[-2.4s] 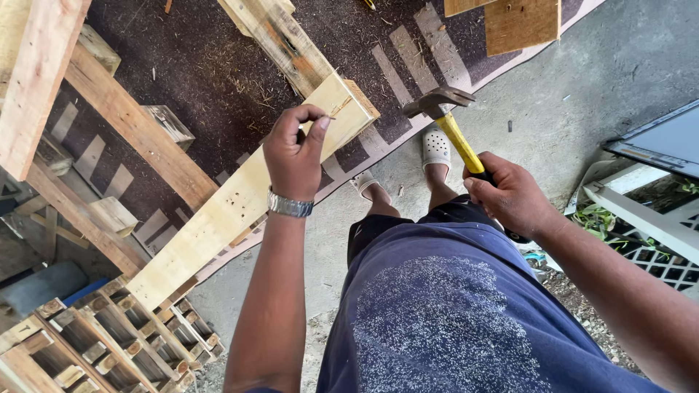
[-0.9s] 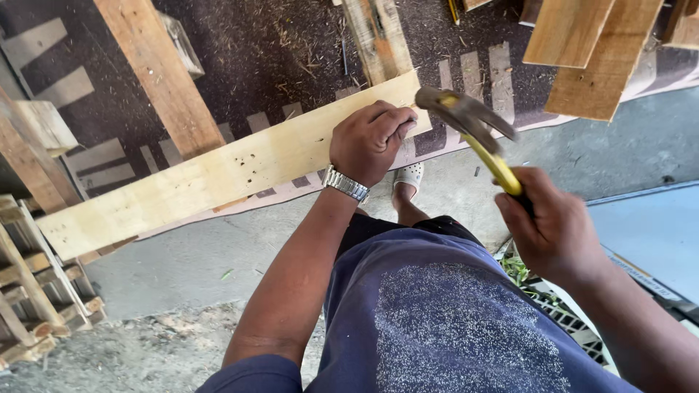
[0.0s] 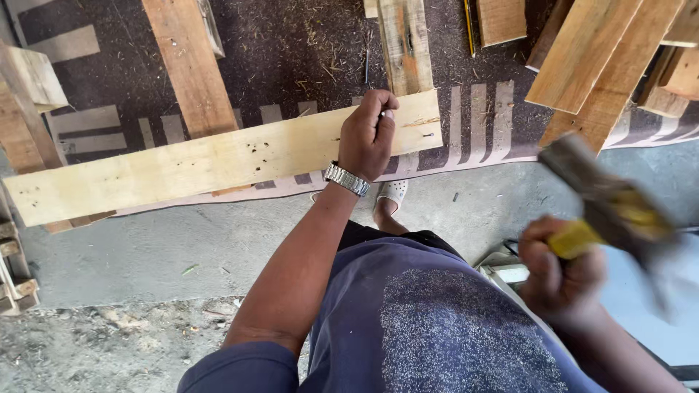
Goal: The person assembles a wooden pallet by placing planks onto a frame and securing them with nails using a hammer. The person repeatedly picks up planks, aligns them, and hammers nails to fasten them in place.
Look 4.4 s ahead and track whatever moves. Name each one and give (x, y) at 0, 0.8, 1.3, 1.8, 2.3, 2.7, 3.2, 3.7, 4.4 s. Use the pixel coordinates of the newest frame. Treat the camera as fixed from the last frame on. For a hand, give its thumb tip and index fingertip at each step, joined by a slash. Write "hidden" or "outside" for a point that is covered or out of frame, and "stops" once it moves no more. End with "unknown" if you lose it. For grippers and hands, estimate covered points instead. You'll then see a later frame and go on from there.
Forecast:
yellow-handled claw hammer: (595, 218) (488, 192) (510, 193) (494, 149) (210, 173) (98, 177) (94, 164) (111, 150) (123, 143)
pale yellow plank: (229, 160) (229, 160) (229, 160) (229, 160) (229, 160) (188, 163) (158, 158) (162, 150) (159, 149)
left hand: (387, 111)/(392, 104) (389, 110)/(392, 109) (387, 108)/(388, 107) (337, 133)/(342, 125) (126, 213)/(84, 210) (113, 210)/(72, 202) (99, 202)/(43, 191) (108, 190)/(41, 180) (119, 179)/(48, 170)
right hand: (525, 233)/(522, 231) (495, 214)/(498, 217) (507, 210)/(508, 187) (495, 185)/(507, 201) (227, 226)/(248, 215) (132, 207)/(100, 174) (134, 201)/(107, 172) (152, 186)/(119, 158) (158, 177)/(133, 151)

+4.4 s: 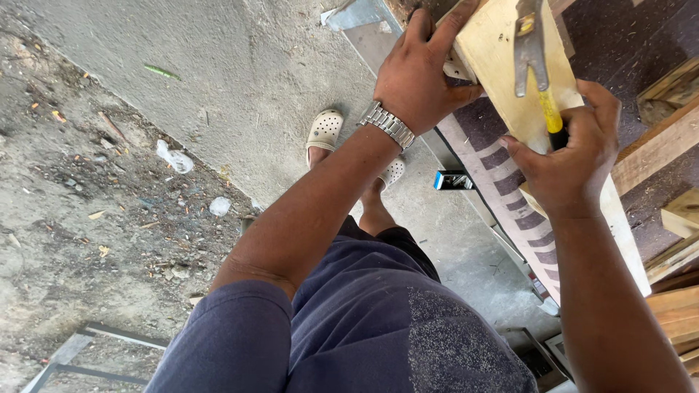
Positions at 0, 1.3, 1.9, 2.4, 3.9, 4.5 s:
yellow-handled claw hammer: (545, 96) (517, 83) (532, 51) (537, 49) (603, 66) (541, 104)
pale yellow plank: (568, 153) (565, 169) (561, 188) stops
handful of nails: hidden (336, 156) (375, 112) (397, 97) hidden hidden
left hand: (478, 94)/outside (334, 141)/(342, 131) (373, 87)/(379, 83) (408, 76)/(423, 64) (498, 5)/(511, 5) (488, 15)/(500, 16)
right hand: (508, 144)/(547, 118) (499, 128)/(534, 121) (522, 102)/(536, 96) (528, 100)/(539, 85) (565, 125)/(568, 127) (514, 157)/(509, 167)

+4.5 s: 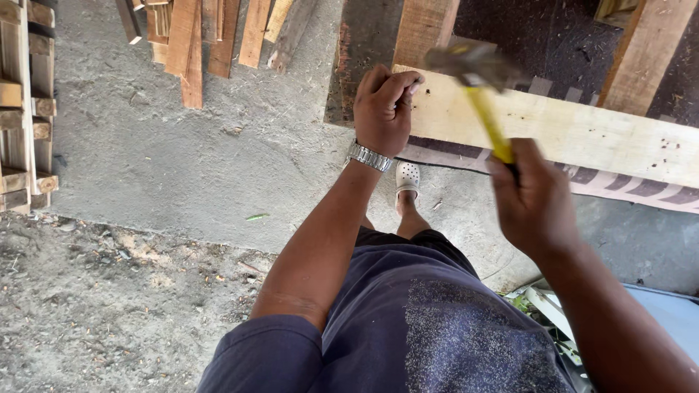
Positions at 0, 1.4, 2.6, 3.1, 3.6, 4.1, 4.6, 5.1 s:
yellow-handled claw hammer: (486, 115) (490, 103) (470, 111) (470, 203) (581, 218) (572, 212) (546, 242) (509, 255)
left hand: (409, 82)/(416, 79) (390, 93)/(392, 85) (385, 91)/(386, 85) (366, 91)/(365, 77) (545, 159)/(579, 88) (522, 156)/(566, 88) (513, 152)/(561, 86) (531, 149)/(569, 89)
right hand: (493, 163)/(498, 170) (494, 158)/(496, 163) (472, 143)/(480, 142) (479, 233)/(485, 238) (566, 229)/(559, 236) (564, 226)/(552, 226) (540, 254)/(531, 261) (504, 268)/(497, 275)

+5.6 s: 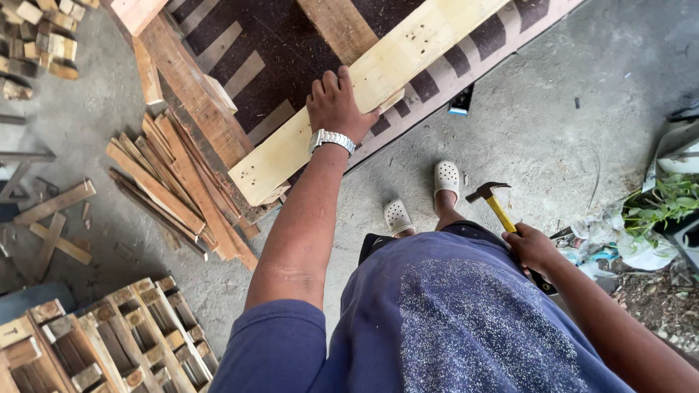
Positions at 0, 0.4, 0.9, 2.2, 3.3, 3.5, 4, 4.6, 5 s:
yellow-handled claw hammer: (505, 222) (504, 230) (501, 236) (486, 217) (402, 151) (402, 150) (404, 150) (407, 151) (435, 158)
handful of nails: hidden hidden (338, 259) (333, 97) (353, 77) (351, 76) (360, 74) (379, 77) hidden
left hand: (377, 113)/(341, 68) (363, 98)/(325, 64) (336, 243)/(343, 243) (349, 89)/(352, 90) (365, 64)/(368, 60) (364, 65)/(367, 63) (376, 64)/(377, 60) (395, 68)/(394, 64) (400, 68)/(400, 62)
right hand: (503, 233)/(508, 243) (500, 241)/(504, 251) (498, 242)/(502, 249) (489, 231)/(495, 234) (420, 171)/(418, 152) (422, 169)/(420, 152) (425, 168)/(423, 152) (427, 169)/(425, 150) (455, 175)/(450, 160)

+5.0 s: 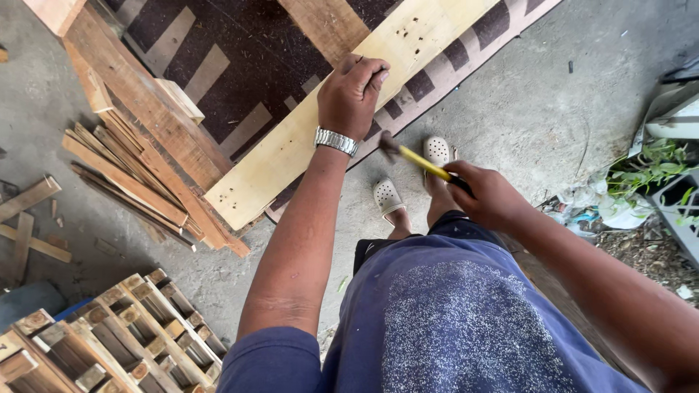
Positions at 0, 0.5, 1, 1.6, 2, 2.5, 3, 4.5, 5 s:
yellow-handled claw hammer: (426, 166) (464, 88) (460, 96) (460, 99) (465, 101) (505, 56) (605, 157) outside outside
handful of nails: hidden hidden hidden hidden hidden hidden hidden (409, 108) (433, 77)
left hand: (385, 71)/(384, 65) (389, 70)/(389, 63) (391, 74)/(390, 68) (392, 74)/(388, 69) (365, 77)/(367, 41) (329, 64)/(315, 35) (330, 64)/(325, 47) (395, 87)/(400, 81) (423, 67)/(425, 54)
right hand: (448, 186)/(442, 168) (475, 132)/(477, 119) (475, 141)/(478, 123) (471, 137)/(475, 129) (480, 145)/(484, 134) (504, 124)/(507, 137) (540, 126)/(527, 136) outside unknown

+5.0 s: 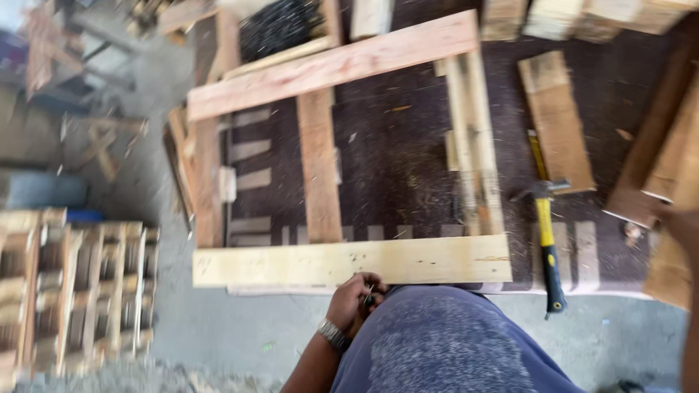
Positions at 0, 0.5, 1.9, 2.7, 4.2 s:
smooth brown plank: (608, 112) (533, 105) (348, 227) (342, 233) (342, 231)
left hand: (366, 288)/(375, 279) (354, 274)/(358, 273) (265, 254)/(258, 211) (202, 247)/(199, 263) (205, 255)/(203, 258)

